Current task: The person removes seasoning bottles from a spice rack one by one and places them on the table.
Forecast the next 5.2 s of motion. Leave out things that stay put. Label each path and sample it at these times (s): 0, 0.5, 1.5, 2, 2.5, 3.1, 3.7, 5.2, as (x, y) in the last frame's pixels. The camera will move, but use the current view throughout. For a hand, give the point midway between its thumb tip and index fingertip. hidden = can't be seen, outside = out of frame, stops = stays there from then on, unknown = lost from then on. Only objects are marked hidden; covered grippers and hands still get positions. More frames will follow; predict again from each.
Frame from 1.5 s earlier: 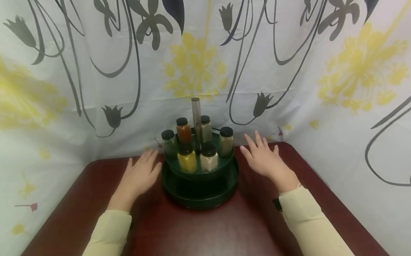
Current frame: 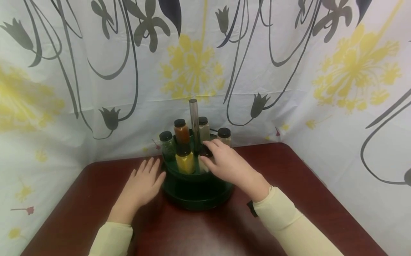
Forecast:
spice jar with white powder: (205, 159) (206, 158) (216, 155) (221, 162) (229, 171) (241, 194) (245, 206) (247, 209)
right hand: (205, 151) (207, 149) (216, 140) (221, 147) (230, 155) (240, 181) (246, 196) (187, 159)

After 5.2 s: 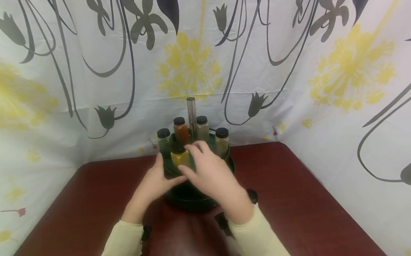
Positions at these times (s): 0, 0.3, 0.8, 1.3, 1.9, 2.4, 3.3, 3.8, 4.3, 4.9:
spice jar with yellow powder: (180, 158) (180, 160) (185, 162) (192, 159) (203, 157) (208, 163) (213, 171) (220, 191) (224, 204) (227, 212)
right hand: (185, 158) (177, 153) (184, 152) (191, 148) (202, 145) (207, 151) (211, 160) (217, 182) (221, 197) (225, 206)

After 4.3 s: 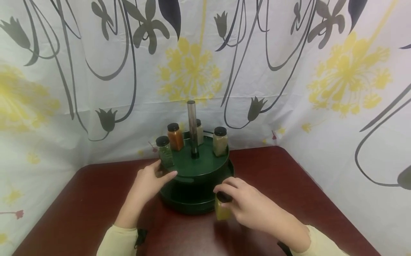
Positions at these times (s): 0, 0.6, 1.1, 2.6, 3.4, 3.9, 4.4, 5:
spice jar with yellow powder: (223, 206) (227, 215) stops
spice jar with green herbs: (164, 151) (164, 151) (164, 151) (164, 151) (164, 151) (181, 164) stops
left hand: (173, 165) (174, 169) (180, 175) (206, 189) (179, 170) (177, 169) stops
right hand: (221, 199) (225, 209) (228, 210) (225, 201) (203, 163) (187, 154) (181, 159) (182, 156)

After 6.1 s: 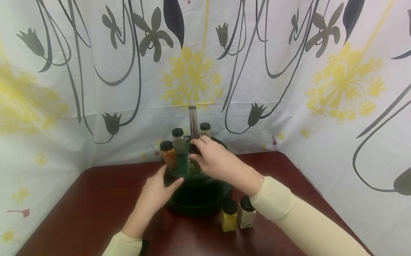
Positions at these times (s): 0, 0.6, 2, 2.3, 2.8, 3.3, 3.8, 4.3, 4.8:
spice jar with green herbs: (194, 161) (195, 163) (198, 177) (199, 179) (201, 184) (201, 190) (201, 194) (201, 199) (201, 202)
right hand: (193, 150) (194, 152) (197, 162) (198, 164) (200, 170) (199, 176) (198, 181) (198, 186) (198, 189)

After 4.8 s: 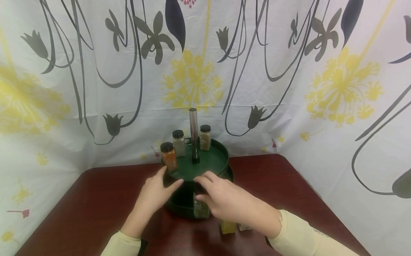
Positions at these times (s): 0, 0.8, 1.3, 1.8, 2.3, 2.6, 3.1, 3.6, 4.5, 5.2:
spice jar with green herbs: (201, 203) (203, 207) (203, 208) (204, 211) (205, 213) (205, 215) (206, 216) (206, 218) stops
right hand: (198, 190) (200, 194) (200, 195) (201, 198) (202, 201) (202, 204) (202, 206) (203, 209) (203, 213) (203, 213)

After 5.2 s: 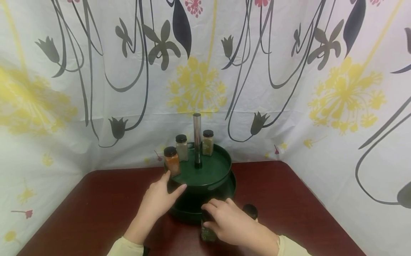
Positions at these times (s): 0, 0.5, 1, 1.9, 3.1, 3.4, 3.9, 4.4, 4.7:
left hand: (181, 177) (186, 181) (190, 184) (190, 185) (179, 179) (180, 180) (186, 183) (188, 185) (191, 186)

